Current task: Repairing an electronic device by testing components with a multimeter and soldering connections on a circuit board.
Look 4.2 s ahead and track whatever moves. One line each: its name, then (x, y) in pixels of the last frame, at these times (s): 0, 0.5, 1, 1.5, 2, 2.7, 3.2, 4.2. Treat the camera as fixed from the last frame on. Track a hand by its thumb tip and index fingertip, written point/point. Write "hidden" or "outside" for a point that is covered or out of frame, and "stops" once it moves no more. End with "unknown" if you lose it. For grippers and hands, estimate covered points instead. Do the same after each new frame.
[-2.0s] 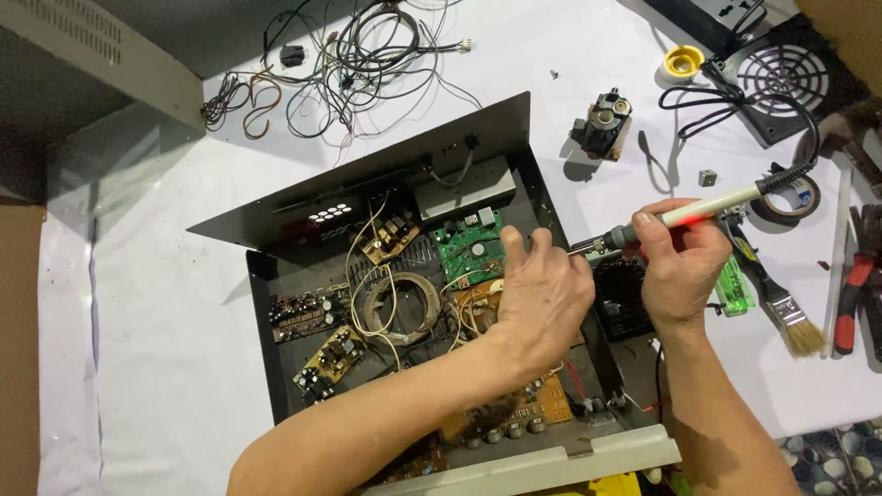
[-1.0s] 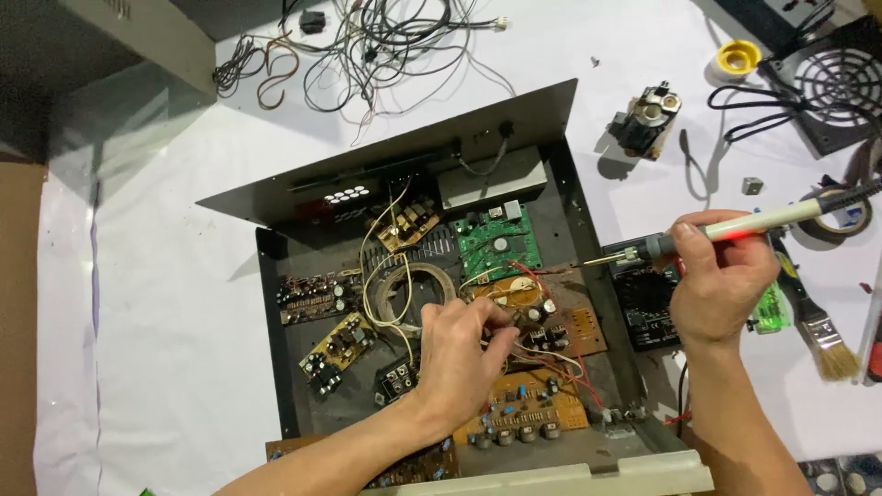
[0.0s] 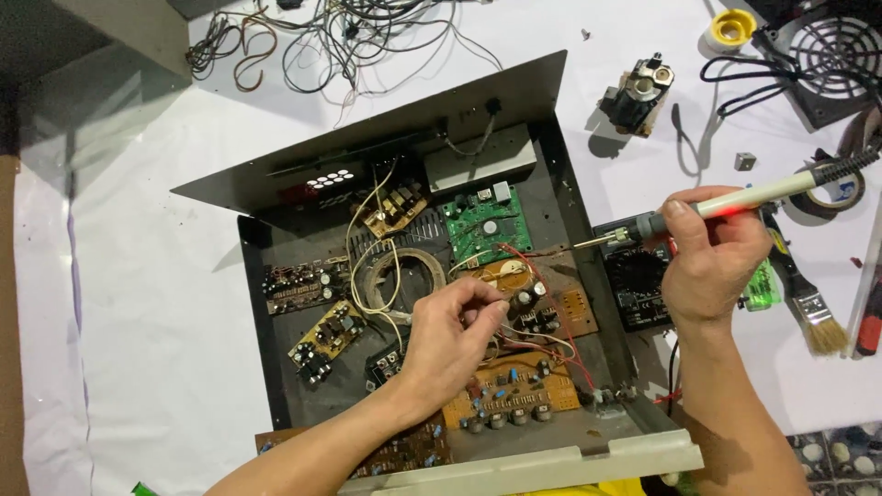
soldering iron: (717, 207) (715, 206) (718, 204) (739, 205) (744, 203) (738, 206) (708, 213) (721, 208)
bunch of cream wires: (521, 335) (529, 338) (550, 341) (558, 340) (552, 340) (535, 338) stops
left hand: (503, 303)/(506, 313) (517, 321)/(513, 320) (559, 320)/(564, 309) (584, 282)/(581, 278) (572, 289)/(573, 275) (517, 317)/(516, 307) (530, 306)/(530, 290) (549, 297)/(545, 282)
right hand: (673, 203)/(672, 205) (673, 202)/(672, 202) (677, 200)/(674, 203) (703, 201)/(695, 200) (703, 199)/(701, 197) (699, 204)/(696, 203) (660, 219)/(658, 217) (682, 212)/(678, 210)

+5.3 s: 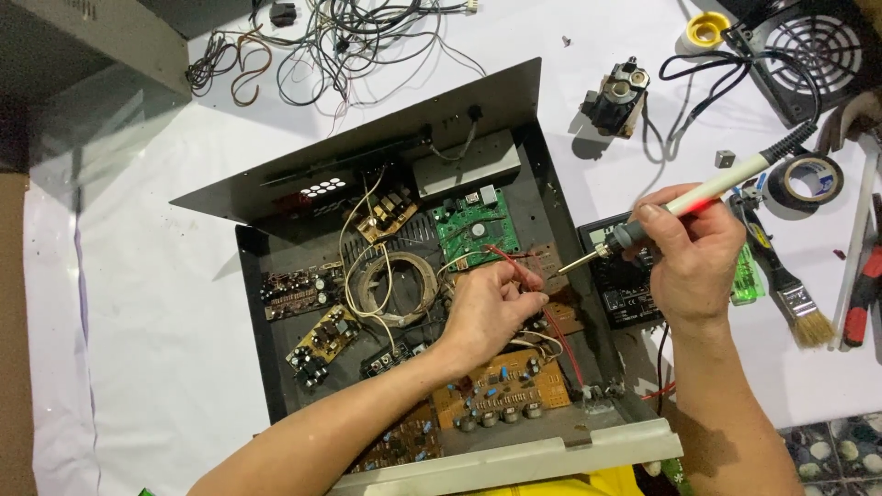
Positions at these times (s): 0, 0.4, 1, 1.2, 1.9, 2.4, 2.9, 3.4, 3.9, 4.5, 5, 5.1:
soldering iron: (685, 204) (687, 204) (663, 204) (651, 207) (660, 204) (659, 204) (676, 204) (676, 205) (668, 207) (654, 207) (654, 207) (662, 206)
bunch of cream wires: (531, 336) (528, 337) (545, 341) (548, 342) (543, 341) (542, 338) (541, 344) hidden hidden hidden hidden hidden
left hand: (543, 299)/(538, 292) (528, 302)/(519, 294) (529, 331)/(533, 307) (531, 339)/(527, 315) (530, 318)/(538, 312) (538, 313)/(539, 310) (537, 316)/(527, 343) (532, 327)/(516, 347) (534, 327)/(510, 345) (535, 326)/(511, 355) (533, 325)/(518, 357) (529, 327)/(522, 357)
right hand: (648, 210)/(647, 208) (652, 207)/(649, 206) (622, 209)/(623, 210) (611, 213)/(614, 214) (623, 208)/(625, 212) (620, 210)/(620, 214) (637, 210)/(634, 212) (638, 208)/(636, 211) (627, 212)/(627, 213) (614, 212)/(618, 214) stops

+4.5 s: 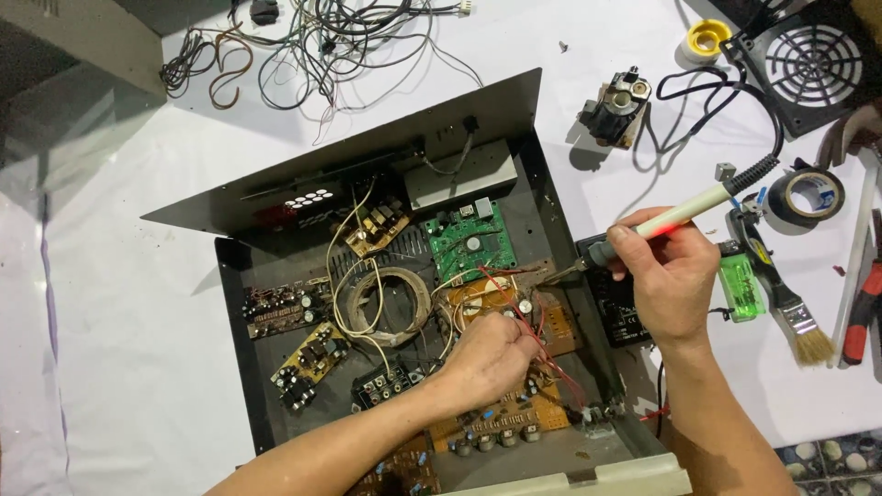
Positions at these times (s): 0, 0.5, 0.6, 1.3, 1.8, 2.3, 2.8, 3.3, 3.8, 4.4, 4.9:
soldering iron: (656, 225) (655, 224) (664, 224) (655, 225) (657, 228) (658, 228) (667, 227) (674, 229) (661, 227) stops
left hand: (532, 344)/(508, 377) (529, 343)/(515, 379) (526, 346)/(519, 378) (529, 338)/(525, 378) (508, 297)/(499, 307) (544, 334)/(531, 319) (508, 323)/(523, 328) (540, 307)/(528, 306) stops

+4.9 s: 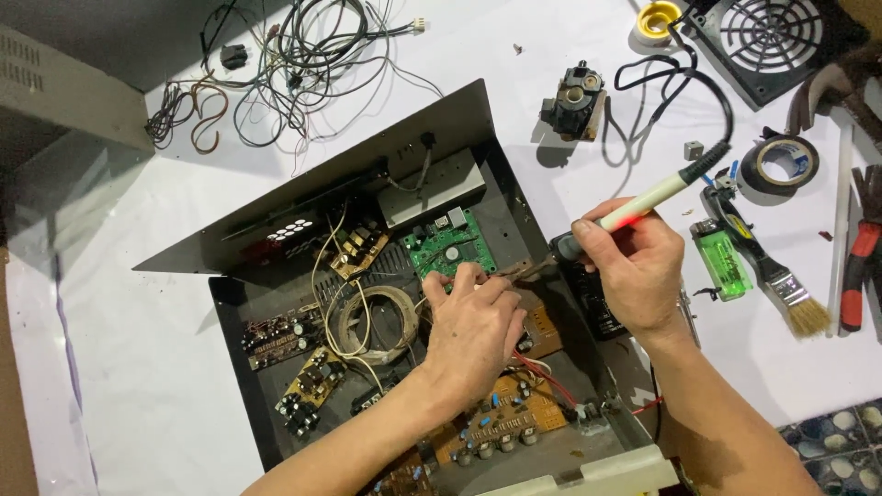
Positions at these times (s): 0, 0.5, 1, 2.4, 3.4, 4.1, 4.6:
soldering iron: (624, 215) (624, 214) (659, 202) (643, 202) (603, 218) (607, 216) (611, 214)
left hand: (521, 311)/(512, 307) (520, 313)/(510, 308) (446, 293)/(446, 278) (448, 313)/(437, 305) (457, 320)/(451, 302) (450, 312)/(447, 307) (455, 312)/(447, 304)
right hand: (581, 223)/(586, 223) (581, 224)/(586, 223) (619, 205)/(620, 206) (620, 204)/(614, 204) (574, 224)/(568, 225) (579, 219)/(573, 221) (582, 219)/(576, 220)

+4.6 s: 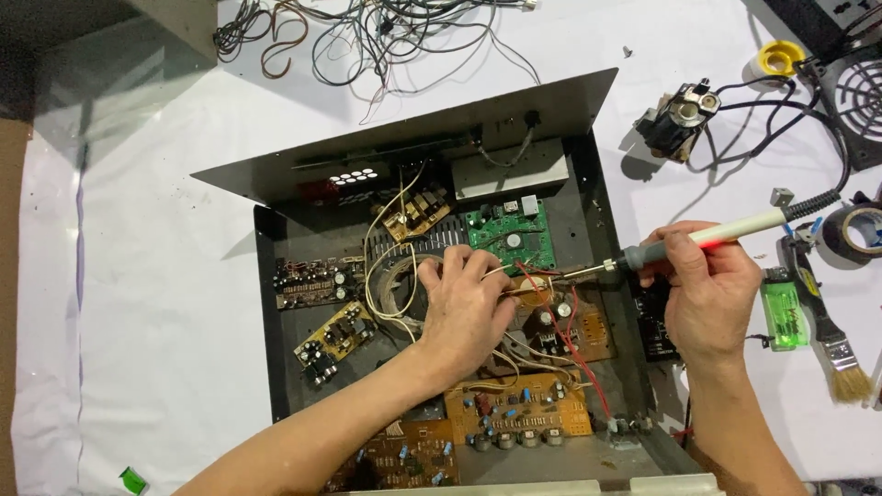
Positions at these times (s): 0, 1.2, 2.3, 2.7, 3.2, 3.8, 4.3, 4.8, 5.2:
soldering iron: (706, 237) (722, 235) (723, 155) (723, 146) (725, 152) (725, 142) (734, 150) stops
left hand: (511, 298)/(504, 288) (477, 288)/(466, 269) (473, 278)/(466, 282) (471, 278)/(467, 281) (471, 278)/(466, 282) (473, 279)/(467, 283) (473, 280)/(467, 283) (469, 282)/(461, 277) (488, 330)/(472, 316)
right hand: (673, 235)/(664, 235) (690, 230)/(682, 234) (748, 142)/(717, 143) (749, 137)/(720, 140) (747, 143)/(722, 147) (745, 144)/(712, 151) (714, 165)/(687, 171) (723, 218)/(721, 217) (730, 232)/(716, 241)

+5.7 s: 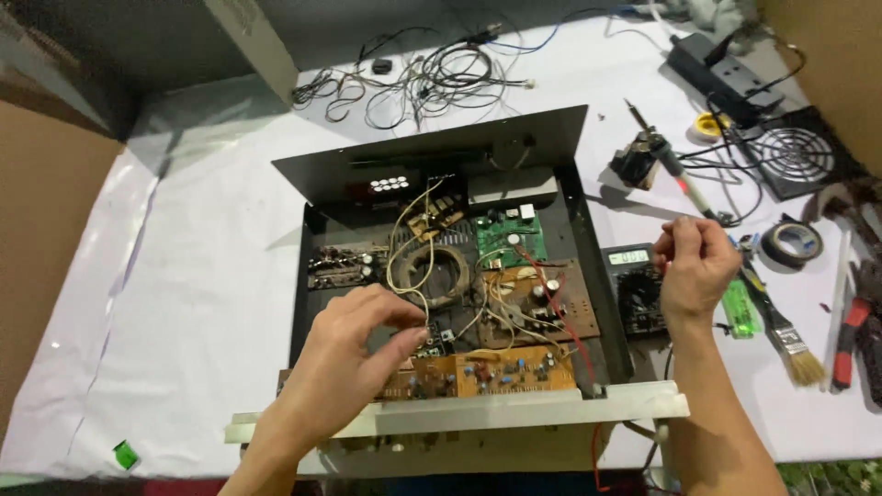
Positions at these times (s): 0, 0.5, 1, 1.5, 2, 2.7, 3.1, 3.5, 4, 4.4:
black-handled paintbrush: (774, 320) (774, 320) (774, 320) (774, 320) (774, 320) (774, 320) (772, 311) (770, 303) (812, 298) (634, 235)
left hand: (422, 332)/(423, 325) (483, 282)/(478, 272) (469, 283)/(468, 277) (466, 283)/(465, 278) (467, 283)/(466, 279) (469, 285)/(468, 279) (476, 288)/(466, 286) (484, 296)/(469, 296) (481, 291)/(469, 293) (486, 281)/(485, 274)
right hand: (683, 218)/(667, 233) (671, 218)/(652, 230) (664, 219)/(645, 242) (664, 218)/(644, 242) (664, 216)/(645, 241) (664, 219)/(651, 234) (753, 260)/(759, 242) (792, 325)/(790, 304) (812, 327)/(819, 314) (631, 234)/(626, 231)

